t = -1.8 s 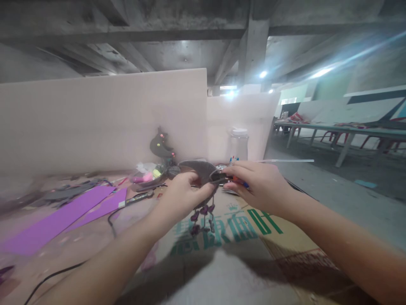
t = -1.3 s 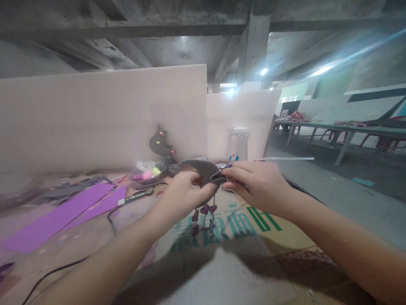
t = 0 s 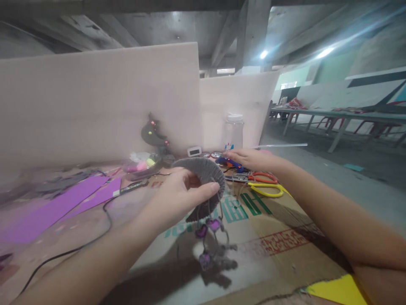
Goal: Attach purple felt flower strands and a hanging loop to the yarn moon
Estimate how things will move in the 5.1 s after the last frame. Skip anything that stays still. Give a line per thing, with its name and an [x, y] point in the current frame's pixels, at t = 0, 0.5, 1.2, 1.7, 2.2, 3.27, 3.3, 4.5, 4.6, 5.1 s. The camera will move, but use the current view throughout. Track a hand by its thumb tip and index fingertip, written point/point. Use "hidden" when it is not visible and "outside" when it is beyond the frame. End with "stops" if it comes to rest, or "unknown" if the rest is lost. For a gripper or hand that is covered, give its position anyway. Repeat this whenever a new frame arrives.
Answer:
gray yarn moon with purple flower strands: [209, 175] [198, 197] [197, 203] stops
blue hot glue gun: [227, 162] [227, 162] [225, 159] [231, 145] [225, 170] [224, 175] [224, 176] [219, 185] stops
small pink thread snips: [237, 179] [215, 184] [207, 184] stops
left hand: [217, 185]/[214, 186] [202, 201]/[189, 210] [199, 197]/[202, 198] [198, 198]/[203, 197] [199, 195]/[201, 196] [198, 193]/[199, 195] [198, 193]/[199, 193] [197, 196]/[198, 198] stops
right hand: [225, 158]/[220, 160] [219, 182]/[217, 179] [231, 166]/[233, 159] [232, 154]/[233, 153] [223, 181]/[223, 182] [225, 180]/[231, 189] [226, 182]/[231, 190] [219, 193]/[221, 192] stops

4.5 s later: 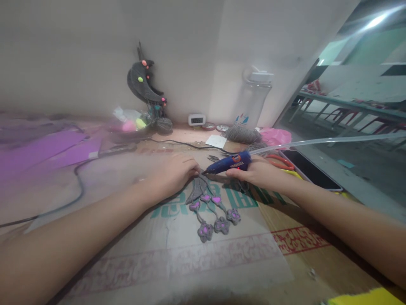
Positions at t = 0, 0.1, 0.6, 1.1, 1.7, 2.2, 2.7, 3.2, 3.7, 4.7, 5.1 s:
blue hot glue gun: [231, 163] [231, 162] [232, 163] [234, 164] [235, 166] [234, 163] [233, 164] [234, 166] [235, 165] [228, 129] [231, 131]
right hand: [225, 172]/[227, 171] [225, 172]/[226, 170] [226, 172]/[226, 170] [228, 173]/[232, 171] [230, 176]/[241, 177] [227, 172]/[239, 176] [225, 173]/[228, 170] [228, 175]/[236, 176] [231, 174]/[244, 179] [226, 135]/[230, 136] [238, 142]/[243, 141]

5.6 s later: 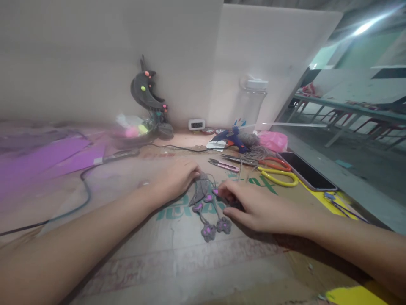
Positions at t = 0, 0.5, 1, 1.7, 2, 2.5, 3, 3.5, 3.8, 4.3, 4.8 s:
small pink thread snips: [225, 165] [225, 165] [225, 165] [225, 165] [225, 165] [225, 165] [225, 165] [225, 165] [225, 165] [222, 164] [231, 157]
left hand: [199, 173]/[198, 176] [201, 172]/[200, 173] [202, 173]/[200, 174] [202, 175]/[203, 176] [200, 171]/[204, 169] [198, 176]/[205, 179] [201, 172]/[199, 166] [202, 170]/[206, 161] [196, 183]/[199, 177] [205, 177]/[209, 174] [205, 177]/[210, 174]
right hand: [227, 210]/[224, 200] [223, 213]/[222, 201] [221, 206]/[212, 199] [221, 207]/[216, 206] [221, 208]/[215, 205] [221, 208]/[214, 202] [225, 196]/[223, 191] [224, 183]/[220, 180] [224, 184]/[219, 182] [224, 167]/[220, 164] [233, 161]/[228, 160]

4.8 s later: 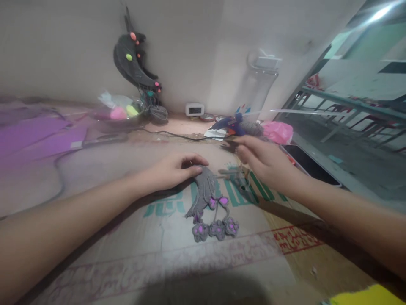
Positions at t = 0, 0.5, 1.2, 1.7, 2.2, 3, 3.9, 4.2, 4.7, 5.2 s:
small pink thread snips: [233, 147] [224, 180] [220, 181] [220, 180] [220, 177] [229, 165] [225, 184] [231, 175] [226, 184] [228, 177]
left hand: [202, 169]/[208, 165] [200, 173]/[206, 173] [202, 178]/[208, 175] [200, 176]/[206, 177] [203, 180]/[209, 176] [206, 181]/[209, 179] stops
right hand: [236, 151]/[229, 150] [232, 182]/[219, 171] [225, 183]/[214, 174] [225, 183]/[214, 174] [226, 180]/[216, 171] [232, 171]/[223, 163] [230, 185]/[218, 181] [236, 177]/[224, 173] [230, 185]/[219, 179] [233, 179]/[222, 176]

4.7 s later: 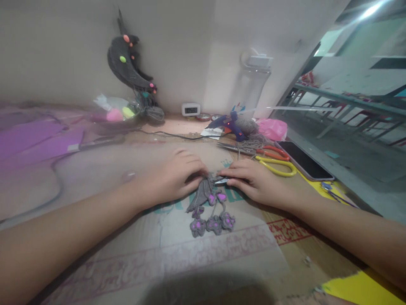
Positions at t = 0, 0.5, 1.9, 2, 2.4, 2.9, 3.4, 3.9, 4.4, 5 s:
gray yarn moon with purple flower strands: [204, 185] [204, 185] [205, 182] [204, 182] [206, 186] [205, 181] [210, 163] [201, 113] [204, 116] [209, 121]
small pink thread snips: [222, 180] [224, 174] [228, 166] [226, 170] [225, 173] [229, 160] [233, 163] [244, 159] stops
left hand: [203, 179]/[207, 179] [203, 179]/[207, 179] [204, 176]/[209, 169] [209, 178]/[212, 165] [216, 171]/[211, 183] [199, 172]/[201, 165] [202, 153]/[201, 148] [181, 85]/[175, 77] [194, 124]/[190, 135] [198, 129]/[195, 138]
right hand: [226, 182]/[216, 177] [229, 176]/[218, 173] [235, 169]/[224, 162] [233, 174]/[222, 164] [234, 177]/[223, 167] [231, 166]/[222, 155] [231, 157]/[220, 159] [221, 110]/[216, 128] [220, 127]/[213, 134] [220, 133]/[217, 136]

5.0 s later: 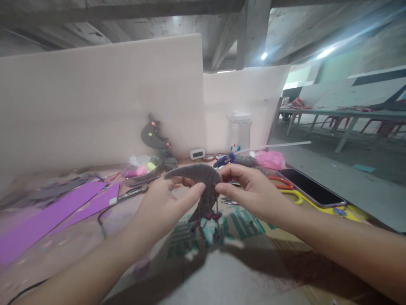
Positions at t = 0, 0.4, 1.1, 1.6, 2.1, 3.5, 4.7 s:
gray yarn moon with purple flower strands: [207, 177] [208, 177] [199, 171] [201, 173] [201, 171] [208, 178] [209, 179]
small pink thread snips: [232, 202] [232, 202] [232, 202] [232, 202] [232, 201] [228, 186] hidden
left hand: [201, 184]/[201, 188] [200, 182]/[199, 187] [195, 176]/[193, 180] [195, 178]/[192, 183] [194, 176]/[192, 183] [203, 182]/[202, 192] [205, 182]/[207, 189]
right hand: [215, 186]/[214, 186] [239, 155]/[223, 158] [231, 167]/[232, 176] [232, 186]/[236, 191] [232, 198]/[231, 197] [237, 192]/[222, 180] [238, 189]/[224, 178]

